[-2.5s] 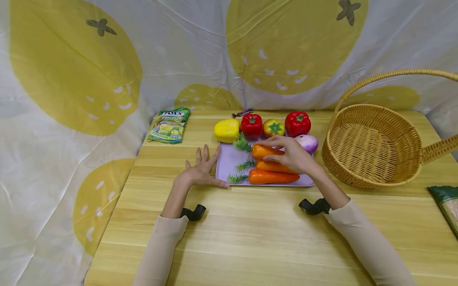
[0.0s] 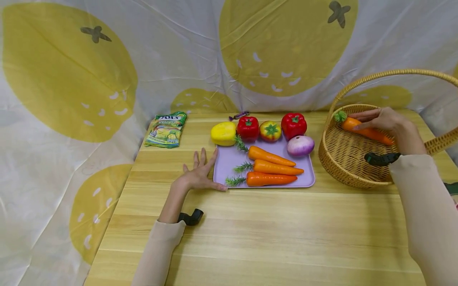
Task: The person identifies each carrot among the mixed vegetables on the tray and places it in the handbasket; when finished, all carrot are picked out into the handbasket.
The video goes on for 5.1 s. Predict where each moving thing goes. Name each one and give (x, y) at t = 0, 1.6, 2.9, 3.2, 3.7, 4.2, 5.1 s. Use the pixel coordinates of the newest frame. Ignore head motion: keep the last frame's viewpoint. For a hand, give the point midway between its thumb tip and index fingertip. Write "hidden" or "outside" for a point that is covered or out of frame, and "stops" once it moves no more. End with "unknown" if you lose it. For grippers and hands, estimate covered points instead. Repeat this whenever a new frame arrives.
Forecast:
orange carrot with green top: (365, 131) (353, 132) stops
orange carrot with green top: (270, 156) (270, 156) (270, 156) (270, 156) (270, 156) (261, 154) (260, 154)
right hand: (348, 123) (349, 120) (296, 145) (268, 151) (254, 151) (254, 150) (251, 152)

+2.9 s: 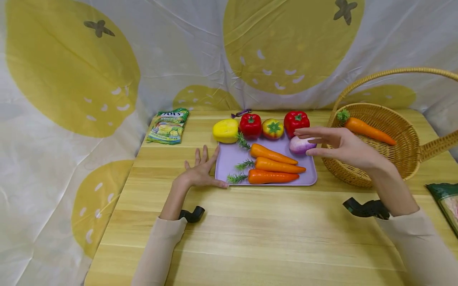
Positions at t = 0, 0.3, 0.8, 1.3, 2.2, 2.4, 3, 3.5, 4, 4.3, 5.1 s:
orange carrot with green top: (271, 155) (271, 155) (271, 155) (264, 151) (263, 151) (263, 151) (267, 151) (272, 145) (296, 137) (326, 132) (381, 140)
right hand: (299, 143) (270, 149) (256, 149) (256, 147) (253, 149) (253, 150) (254, 148) (260, 141) (284, 132) (311, 125) (361, 131)

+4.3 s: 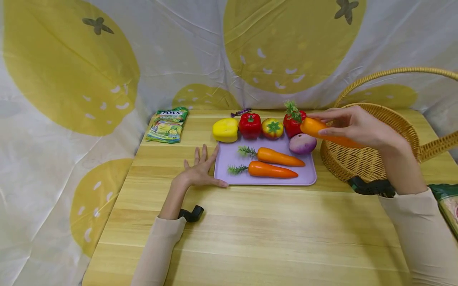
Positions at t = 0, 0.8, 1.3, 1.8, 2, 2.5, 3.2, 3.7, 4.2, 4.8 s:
orange carrot with green top: (326, 132) (381, 141) (386, 138) (371, 139) (369, 142) (366, 144) stops
right hand: (311, 125) (360, 131) (362, 128) (350, 130) (349, 133) (347, 136) (347, 135) (348, 133) (351, 123) (342, 130)

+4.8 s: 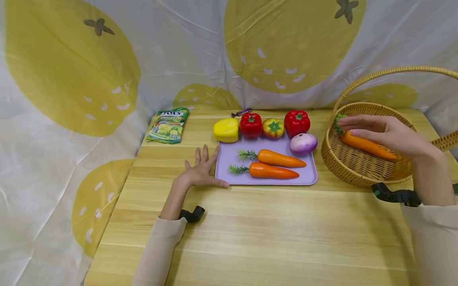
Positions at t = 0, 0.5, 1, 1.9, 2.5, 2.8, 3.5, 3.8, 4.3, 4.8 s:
orange carrot with green top: (281, 159) (281, 159) (281, 159) (273, 158) (273, 158) (273, 159) (276, 151) (295, 147) (334, 136) (362, 133)
right hand: (343, 129) (297, 145) (265, 150) (260, 155) (260, 157) (260, 157) (262, 149) (278, 141) (314, 127) (347, 125)

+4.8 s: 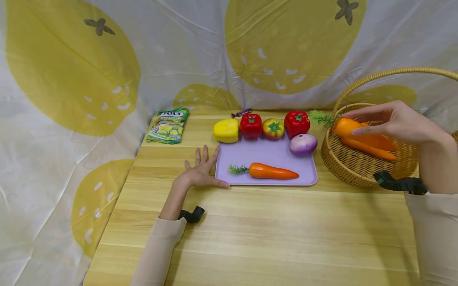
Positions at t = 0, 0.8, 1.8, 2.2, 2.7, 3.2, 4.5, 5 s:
orange carrot with green top: (361, 133) (372, 145) (368, 154) (365, 153) (364, 154) (363, 155) stops
right hand: (347, 125) (351, 135) (346, 145) (346, 144) (346, 143) (347, 142) (355, 126) (326, 129)

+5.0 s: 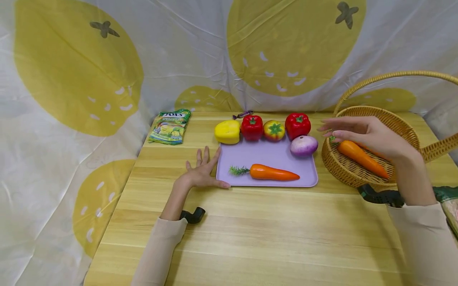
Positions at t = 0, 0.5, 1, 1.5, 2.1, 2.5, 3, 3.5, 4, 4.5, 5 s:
dark orange carrot with green top: (273, 173) (273, 173) (273, 173) (268, 172) (268, 173) (269, 173) (273, 173) (302, 156) (363, 140) (383, 141) (381, 145)
right hand: (326, 130) (273, 152) (253, 167) (251, 170) (251, 171) (251, 171) (253, 171) (283, 152) (345, 135) (363, 130) (360, 130)

